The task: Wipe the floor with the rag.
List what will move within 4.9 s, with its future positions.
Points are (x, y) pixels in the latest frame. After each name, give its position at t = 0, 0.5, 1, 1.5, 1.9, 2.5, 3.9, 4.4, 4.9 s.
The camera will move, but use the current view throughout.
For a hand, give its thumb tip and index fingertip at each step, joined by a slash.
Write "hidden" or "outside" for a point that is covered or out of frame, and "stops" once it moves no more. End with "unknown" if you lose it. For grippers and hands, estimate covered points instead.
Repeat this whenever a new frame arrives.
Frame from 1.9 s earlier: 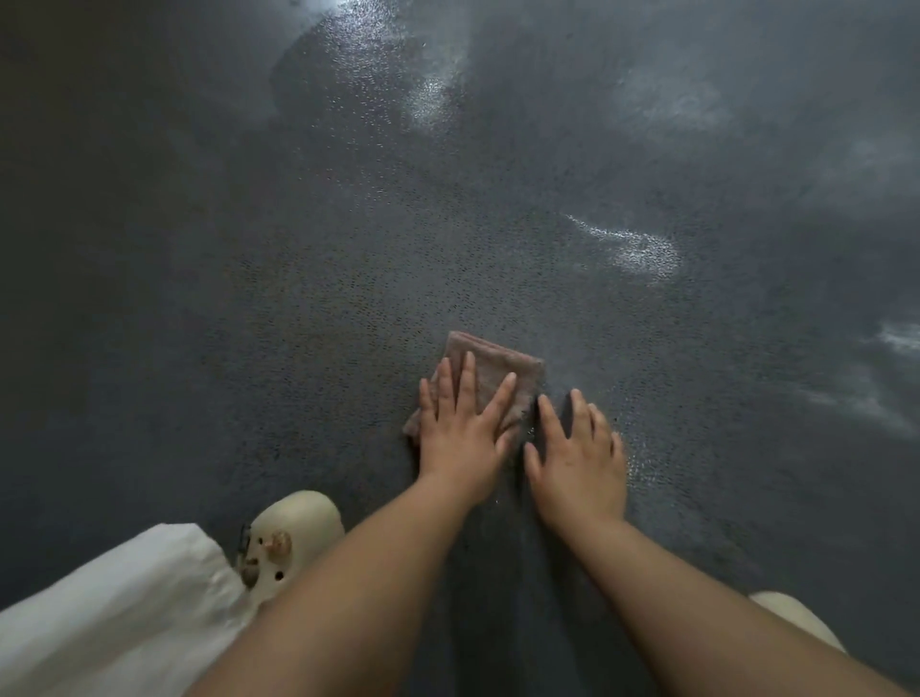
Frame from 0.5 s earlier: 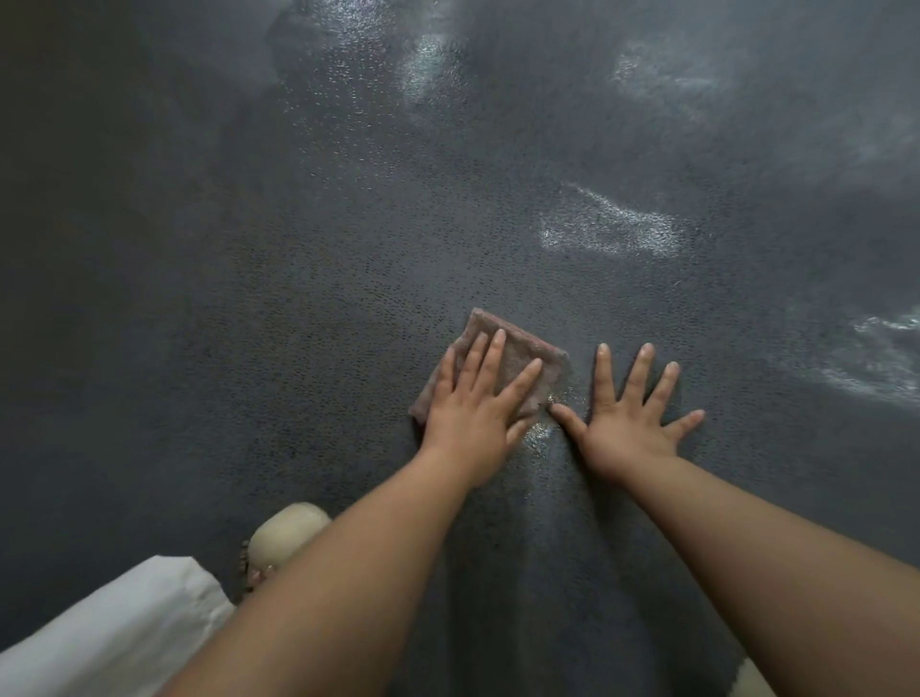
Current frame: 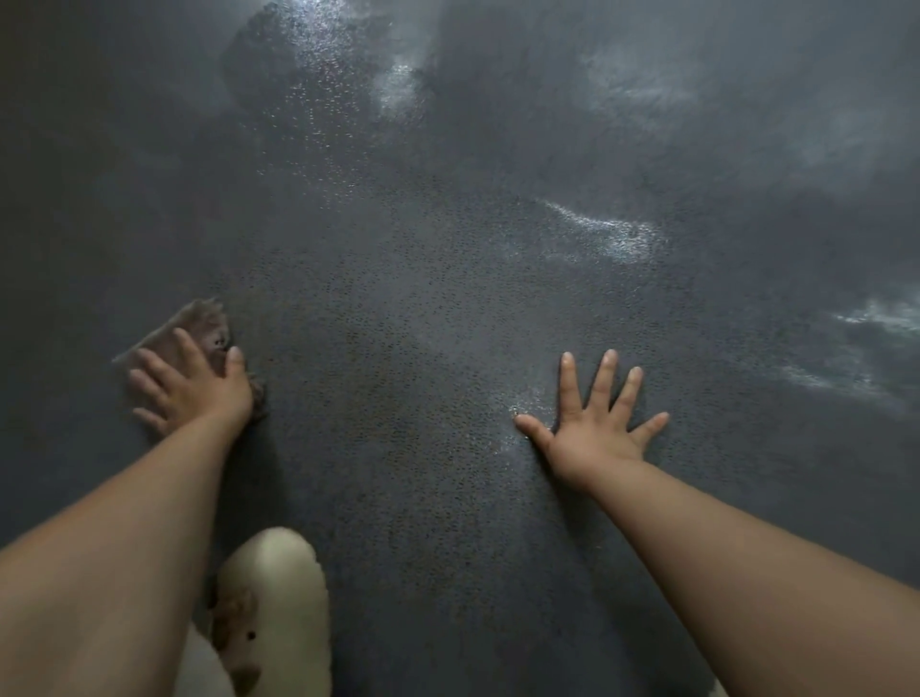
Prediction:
pinkish-brown folded rag: (193, 364) (472, 425) (594, 445) (703, 369) (559, 302) (757, 310) (719, 505) (797, 526) (703, 585)
left hand: (234, 348)/(176, 332) (516, 442)/(494, 390) (521, 405)/(543, 375) (497, 437)/(512, 407) (495, 435)/(491, 409) (497, 439)/(492, 415) (568, 595)/(594, 476) stops
right hand: (514, 411)/(567, 350) (597, 394)/(606, 359) (506, 468)/(538, 421) (627, 352)/(683, 318) (513, 349)/(504, 289) (706, 309)/(739, 271) (658, 496)/(691, 452) (753, 514)/(782, 469) (646, 589)/(660, 537)

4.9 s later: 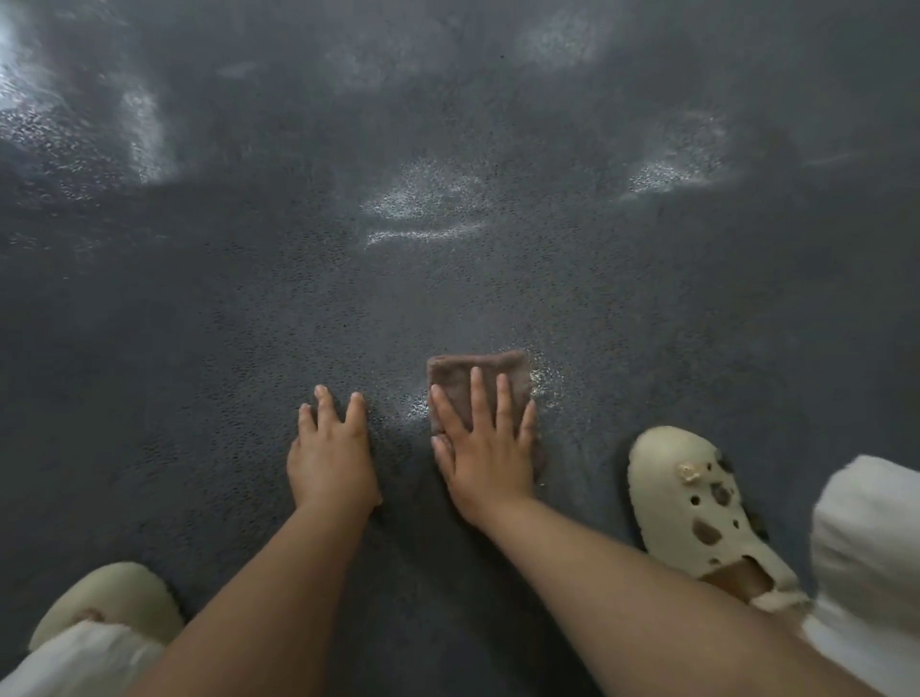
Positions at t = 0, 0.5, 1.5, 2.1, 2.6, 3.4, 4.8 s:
pinkish-brown folded rag: (482, 410) (609, 355) (663, 422) (740, 275) (834, 295) (767, 375) (511, 385)
left hand: (376, 488)/(349, 380) (379, 488)/(353, 380) (627, 393)/(634, 332) (632, 451)/(624, 338) (631, 452)/(623, 338) (550, 514)/(536, 399) (441, 586)/(399, 469)
right hand: (437, 440)/(441, 396) (556, 360)/(578, 321) (607, 439)/(624, 393) (703, 283)/(708, 246) (796, 299)/(820, 269) (730, 376)/(747, 341) (467, 410)/(467, 360)

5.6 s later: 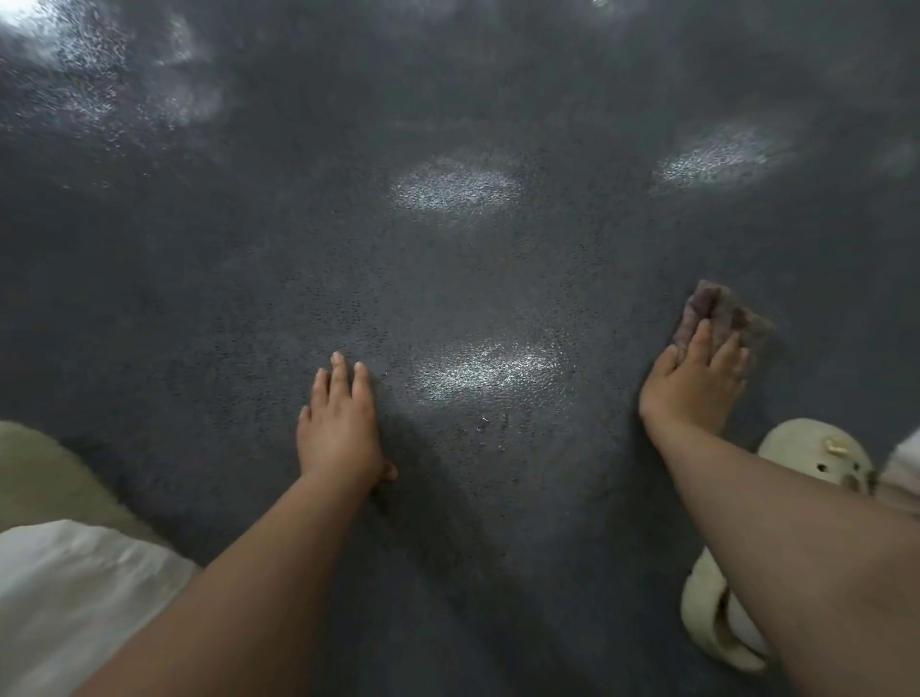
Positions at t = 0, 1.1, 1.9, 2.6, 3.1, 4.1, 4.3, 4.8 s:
pinkish-brown folded rag: (716, 336) (444, 296) (270, 304) (144, 489) (186, 448) outside (25, 371) outside
left hand: (394, 467)/(353, 353) (304, 449)/(224, 388) (249, 456)/(204, 389) (133, 553)/(101, 459) (166, 476)/(115, 392) (28, 378)/outside (89, 353)/(23, 327) outside
right hand: (675, 350)/(712, 320) (404, 322)/(412, 277) (242, 342)/(234, 295) (242, 501)/(253, 434) (240, 426)/(243, 372) (188, 347)/(186, 300) (191, 350)/(189, 303) (193, 351)/(195, 305)

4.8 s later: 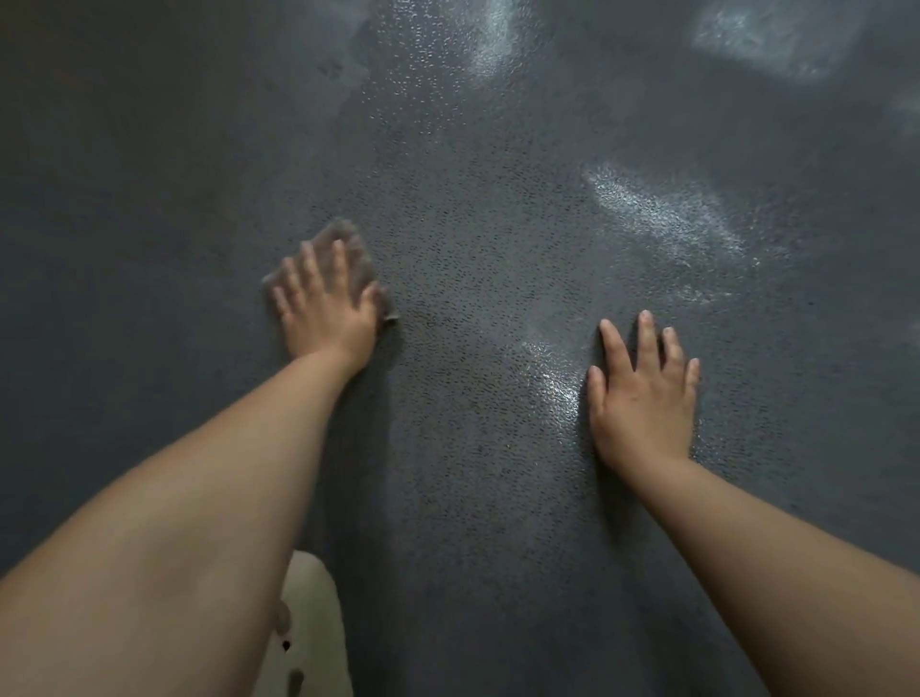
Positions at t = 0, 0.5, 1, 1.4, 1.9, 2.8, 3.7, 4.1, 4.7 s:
pinkish-brown folded rag: (329, 280) (560, 429) (355, 315) (507, 434) (430, 333) (479, 369) (520, 458) (321, 444) (612, 578)
left hand: (369, 282)/(326, 238) (617, 480)/(581, 421) (392, 322)/(350, 277) (570, 456)/(526, 404) (470, 340)/(421, 300) (509, 384)/(498, 323) (538, 491)/(543, 423) (368, 442)/(309, 416) (537, 590)/(546, 542)
right hand: (592, 366)/(608, 319) (621, 365)/(633, 324) (613, 364)/(627, 323) (633, 370)/(642, 331) (701, 395)/(723, 358) (596, 419)/(611, 362) (595, 463)/(616, 412) (600, 477)/(617, 423) (579, 578)/(580, 533)

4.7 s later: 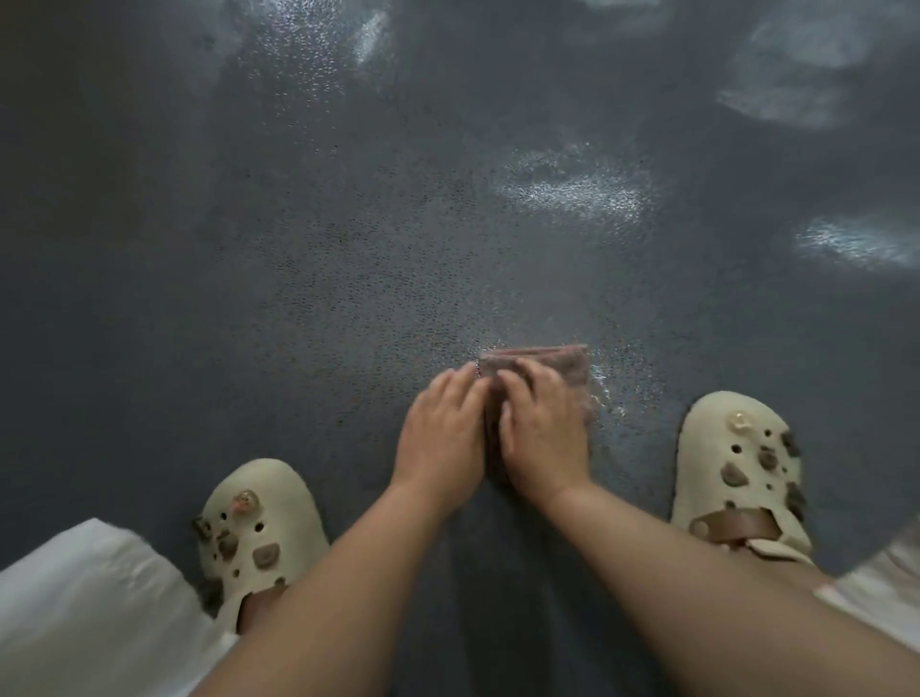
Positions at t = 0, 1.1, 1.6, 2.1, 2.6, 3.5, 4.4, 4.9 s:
pinkish-brown folded rag: (535, 400) (504, 405) (682, 352) (553, 424) (759, 413) (854, 444) (913, 493) (807, 519)
left hand: (476, 422)/(480, 394) (454, 474)/(418, 373) (453, 480)/(416, 374) (454, 480)/(417, 373) (453, 479)/(416, 373) (565, 457)/(578, 365) (664, 550)/(678, 427) (657, 545)/(675, 428)
right hand: (507, 403)/(505, 378) (465, 436)/(462, 404) (633, 340)/(652, 301) (526, 455)/(518, 420) (708, 391)/(740, 356) (808, 429)/(837, 390) (869, 493)/(891, 452) (758, 532)/(743, 485)

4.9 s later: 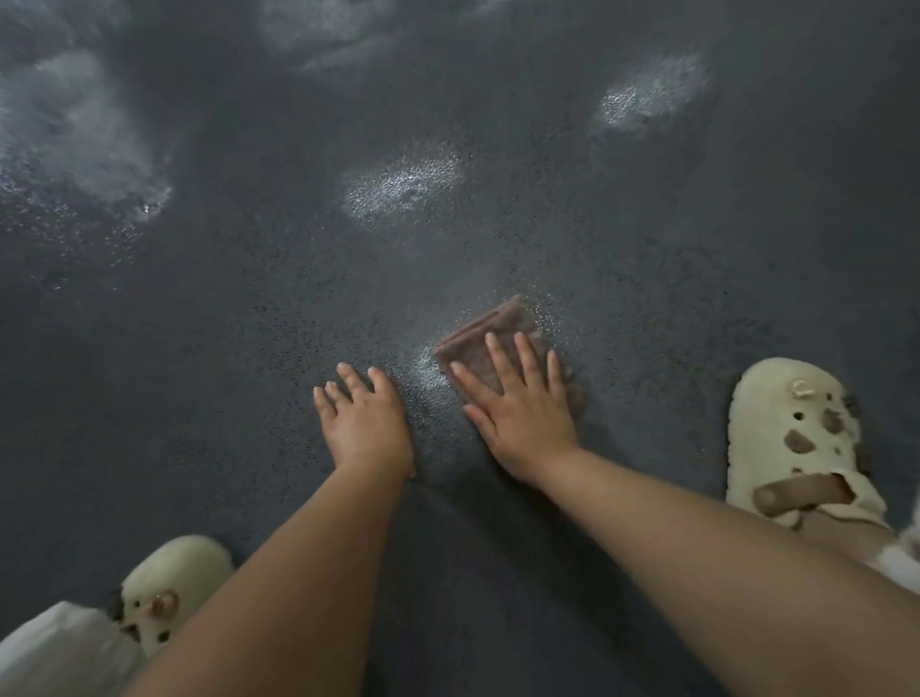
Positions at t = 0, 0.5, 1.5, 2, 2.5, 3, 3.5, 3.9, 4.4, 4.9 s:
pinkish-brown folded rag: (506, 366) (619, 282) (594, 262) (567, 353) (632, 345) (678, 262) (702, 176) (730, 314) (729, 183) (814, 284)
left hand: (403, 469)/(363, 362) (397, 450)/(364, 363) (409, 468)/(365, 361) (410, 420)/(371, 356) (570, 355)/(554, 262) (583, 368)/(559, 264) stops
right hand: (465, 405)/(460, 370) (576, 282)/(590, 246) (550, 271)/(562, 232) (537, 367)/(539, 336) (596, 358)/(607, 328) (636, 258)/(658, 224) (669, 183)/(685, 147) (677, 302)/(701, 289) (675, 168)/(700, 137) (776, 269)/(816, 259)

